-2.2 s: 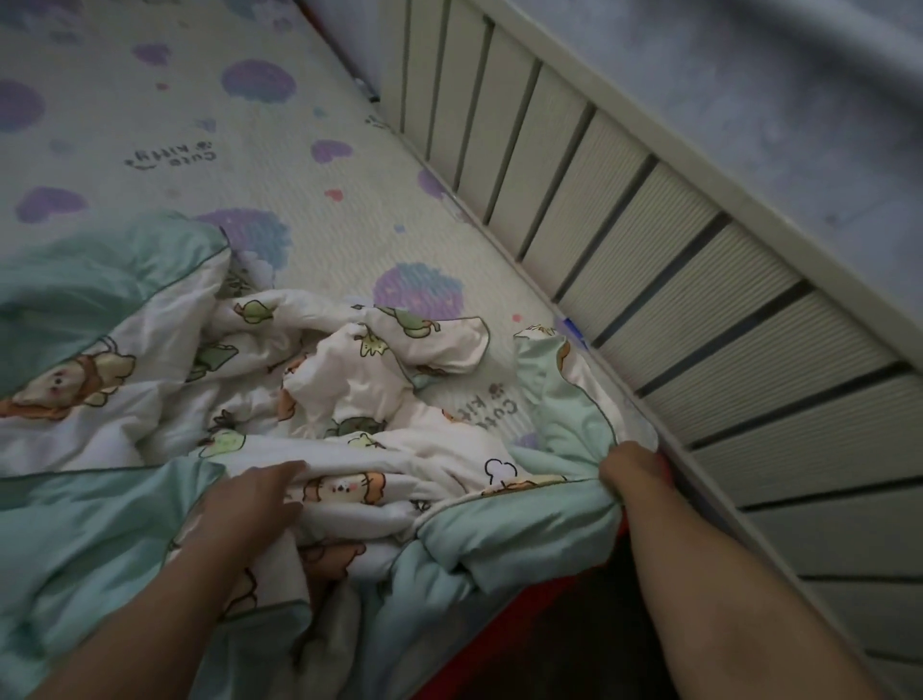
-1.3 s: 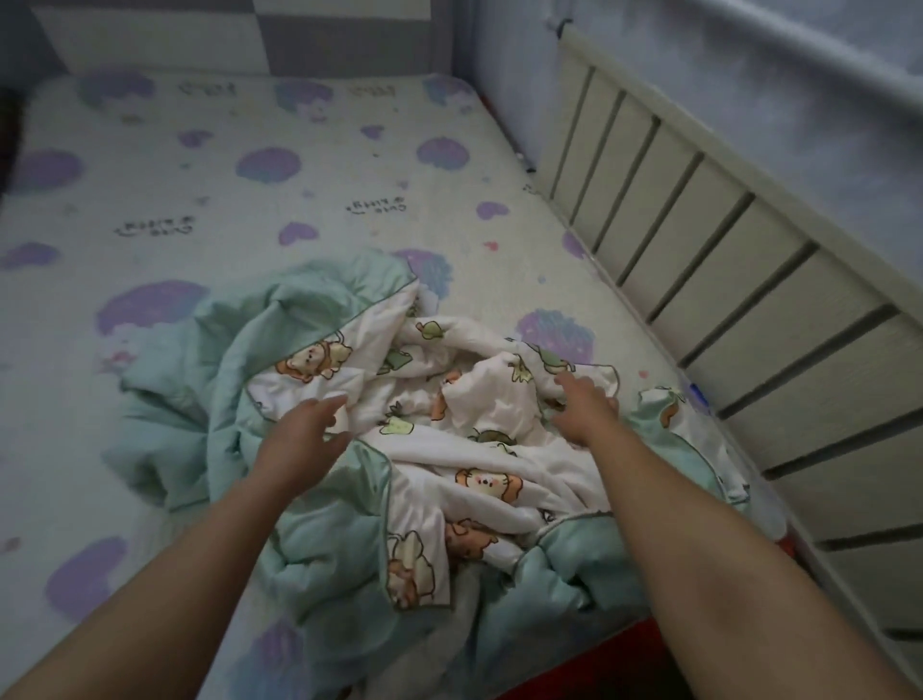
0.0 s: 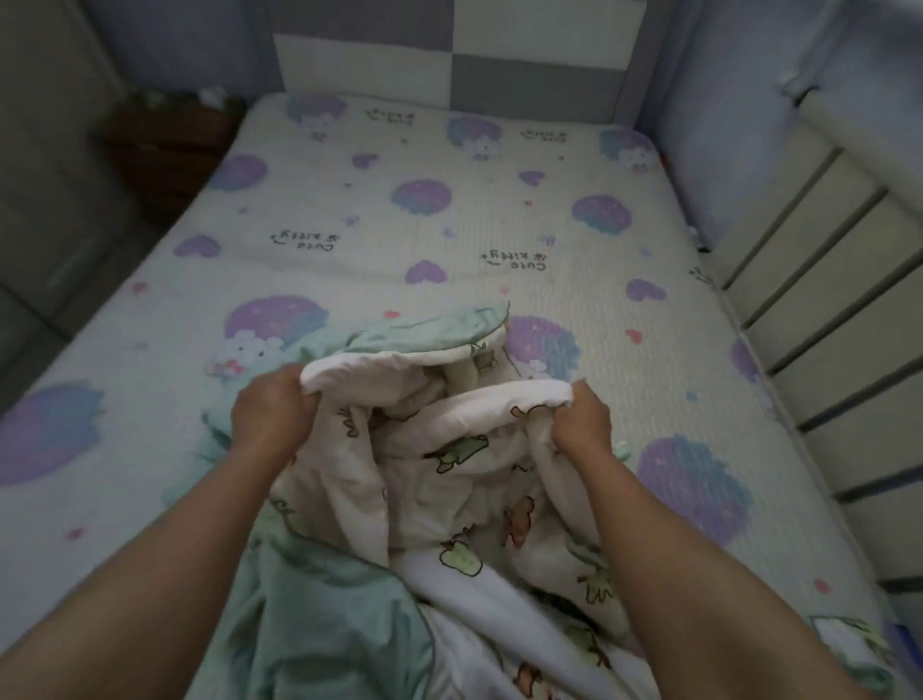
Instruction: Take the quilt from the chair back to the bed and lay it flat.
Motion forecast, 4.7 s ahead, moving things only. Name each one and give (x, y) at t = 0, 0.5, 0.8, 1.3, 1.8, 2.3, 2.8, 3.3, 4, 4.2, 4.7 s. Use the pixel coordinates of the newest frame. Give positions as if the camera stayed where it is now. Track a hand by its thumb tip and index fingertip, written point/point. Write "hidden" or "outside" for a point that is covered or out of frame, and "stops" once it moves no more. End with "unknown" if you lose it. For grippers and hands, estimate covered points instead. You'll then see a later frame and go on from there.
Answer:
white and mint green animal-print quilt: (425, 512) (178, 689) outside (282, 621) (367, 521) (353, 501) (352, 484) (421, 447) (438, 465) stops
left hand: (312, 377)/(297, 377) outside outside (177, 510)/(166, 443) (388, 428)/(359, 375) (370, 440)/(331, 387) (284, 374)/(289, 370) (280, 307)/(280, 311) (380, 405)/(404, 357) (401, 399)/(403, 349) (397, 409)/(395, 405)
right hand: (566, 395)/(565, 394) (466, 235)/(459, 195) (380, 309)/(370, 275) (465, 409)/(478, 385) (395, 492)/(472, 425) (386, 492)/(439, 456) (447, 432)/(457, 430) (592, 363)/(608, 362) (478, 487)/(545, 437) (492, 488)/(533, 444) (522, 452)/(526, 448)

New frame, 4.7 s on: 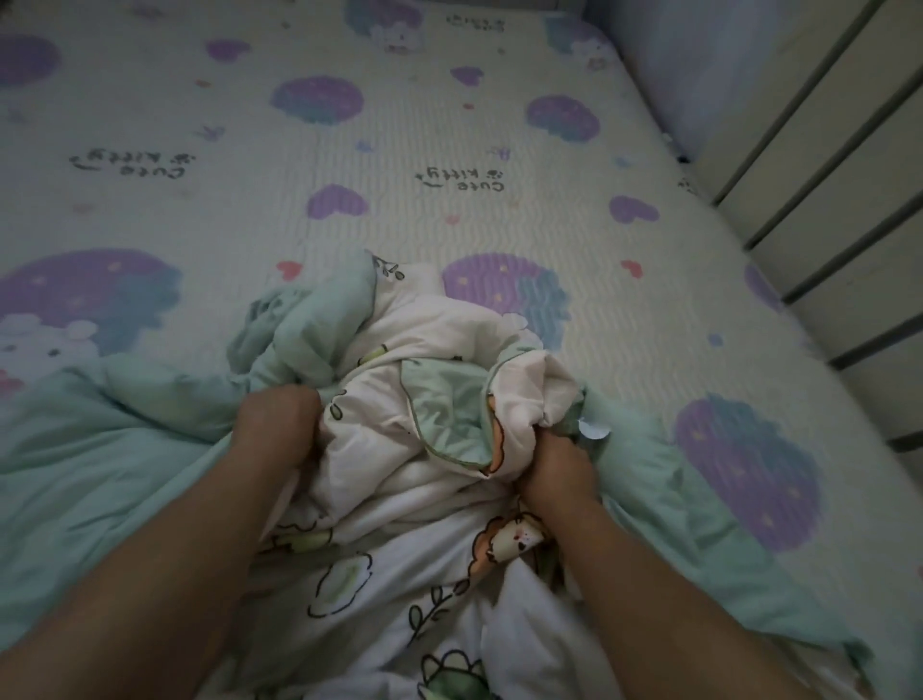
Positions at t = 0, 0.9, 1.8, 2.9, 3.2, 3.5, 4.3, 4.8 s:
white and mint green animal-print quilt: (397, 498) (423, 225) (545, 453) outside outside outside outside outside
left hand: (311, 415)/(307, 408) (349, 146)/(295, 85) (586, 530)/(585, 472) unknown
right hand: (517, 453)/(519, 443) (519, 131)/(587, 106) (858, 581)/(828, 542) outside outside outside outside outside

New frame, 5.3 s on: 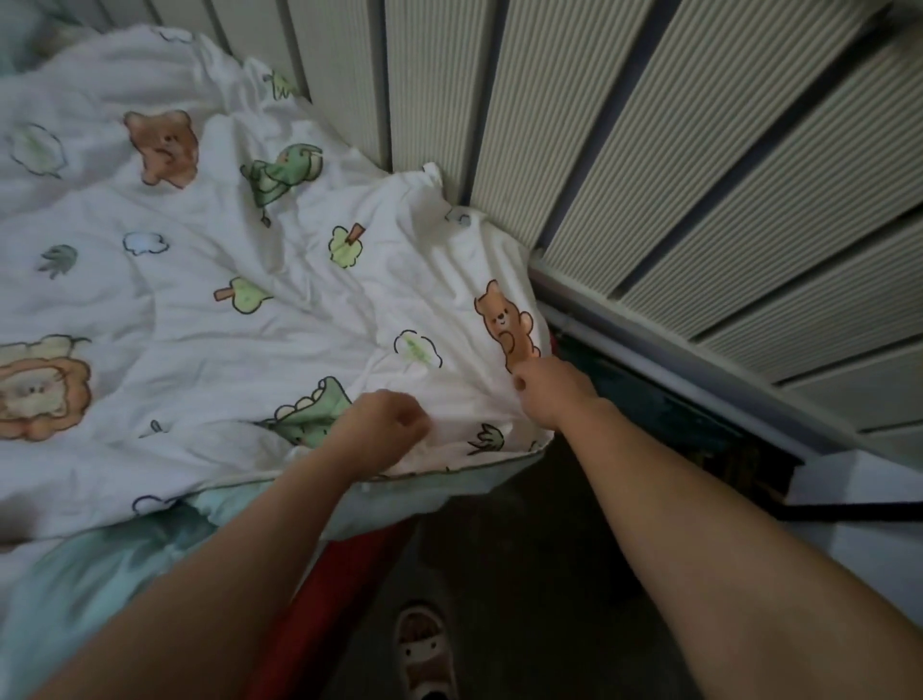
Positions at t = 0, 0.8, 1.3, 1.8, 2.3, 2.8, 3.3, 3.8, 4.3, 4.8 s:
white and mint green animal-print quilt: (238, 303) (231, 299) (145, 316) outside outside outside outside outside outside outside
left hand: (429, 421)/(419, 434) (350, 359)/(360, 325) (286, 346)/(293, 308) outside outside outside outside outside unknown
right hand: (526, 389)/(520, 386) (520, 275)/(520, 275) (455, 270)/(451, 248) (4, 431)/(3, 424) outside outside outside outside outside outside

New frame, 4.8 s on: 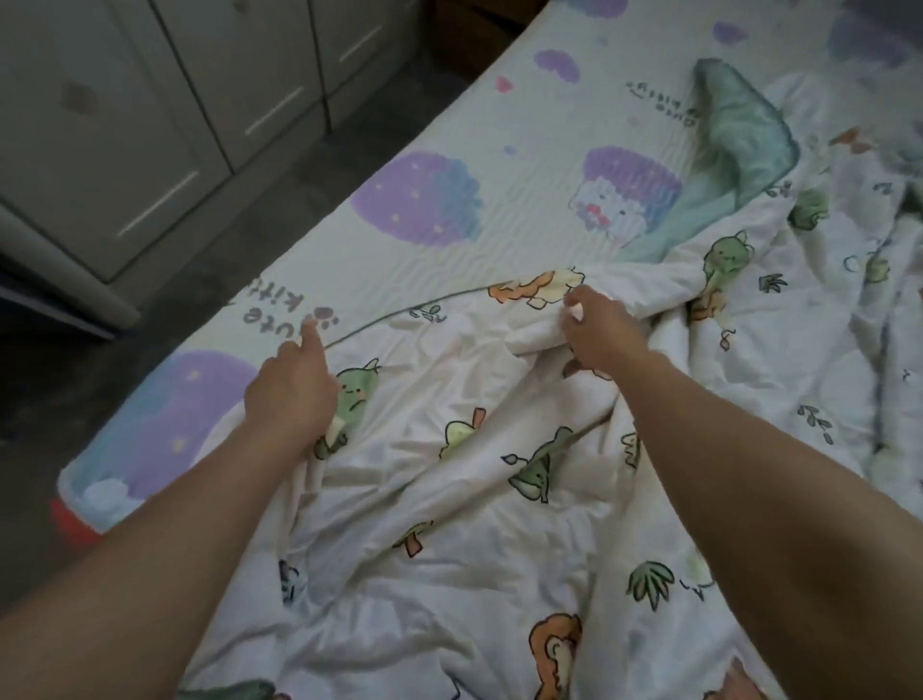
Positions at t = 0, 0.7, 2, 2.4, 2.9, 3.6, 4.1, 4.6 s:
white and mint green animal-print quilt: (620, 433) (433, 360) (368, 397) (443, 402) (353, 423) (517, 490) (714, 679) outside
left hand: (325, 368)/(304, 321) (167, 347)/(174, 346) (72, 426)/(59, 392) (125, 491)/(99, 435) outside (192, 547)/(240, 514) outside outside
right hand: (566, 310)/(567, 302) (430, 194)/(433, 181) (292, 343)/(283, 309) (275, 589)/(328, 553) (165, 531)/(162, 547) (468, 666)/(473, 670) outside outside

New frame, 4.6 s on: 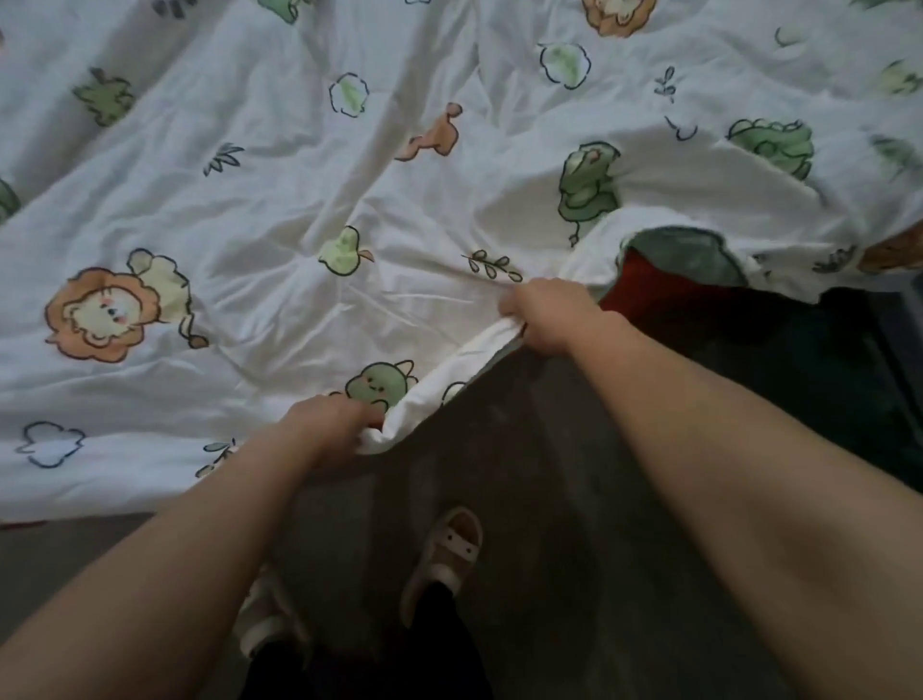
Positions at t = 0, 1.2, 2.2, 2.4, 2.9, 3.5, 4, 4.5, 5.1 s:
white and mint green animal-print quilt: (418, 202) (634, 26) (703, 44) (739, 64) (396, 37) stops
left hand: (370, 441)/(380, 431) (649, 171)/(669, 156) (762, 194)/(765, 195) (776, 202)/(775, 203) (821, 154)/(811, 158) outside/(709, 1) unknown
right hand: (531, 320)/(511, 318) (841, 239)/(826, 241) outside outside outside outside unknown

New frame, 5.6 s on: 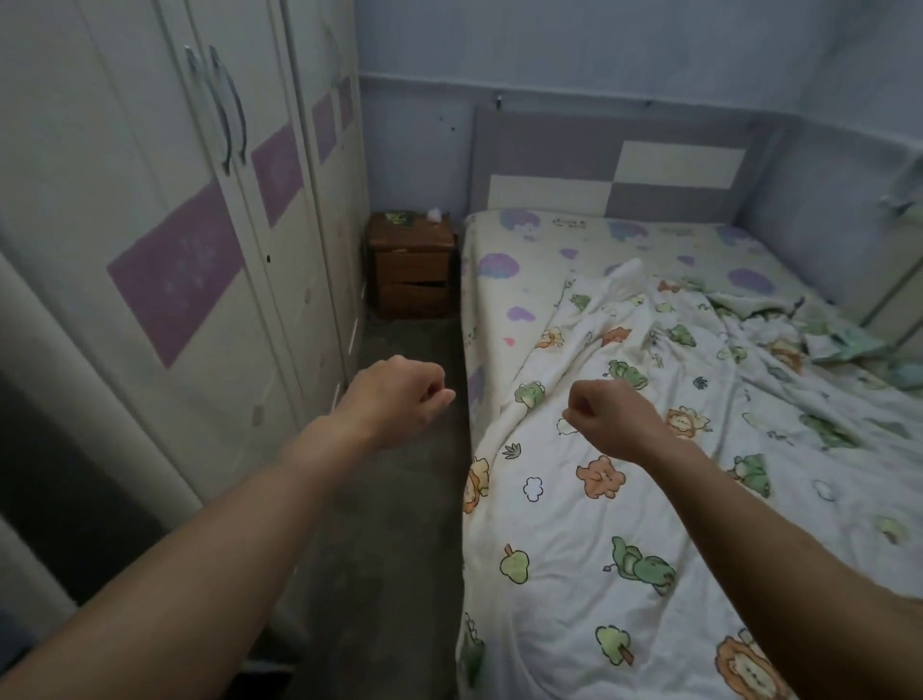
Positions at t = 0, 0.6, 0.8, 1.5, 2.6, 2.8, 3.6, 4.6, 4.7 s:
white and mint green animal-print quilt: (692, 462) (692, 462) (692, 462) (692, 462) (651, 293) (637, 286) (560, 282) (576, 264) (577, 263)
left hand: (452, 386)/(433, 402) (523, 244)/(505, 256) (534, 215)/(518, 225) (547, 172)/(531, 169) (589, 281)/(606, 273) (574, 280)/(593, 279) (467, 262)/(474, 272) (516, 264)/(514, 265) (514, 262)/(512, 259)
right hand: (568, 408)/(585, 420) (582, 288)/(590, 292) (583, 257)/(587, 254) (577, 207)/(576, 208) (604, 293)/(611, 297) (590, 289)/(593, 292) (490, 277)/(491, 282) (565, 264)/(569, 260) (568, 267)/(570, 269)

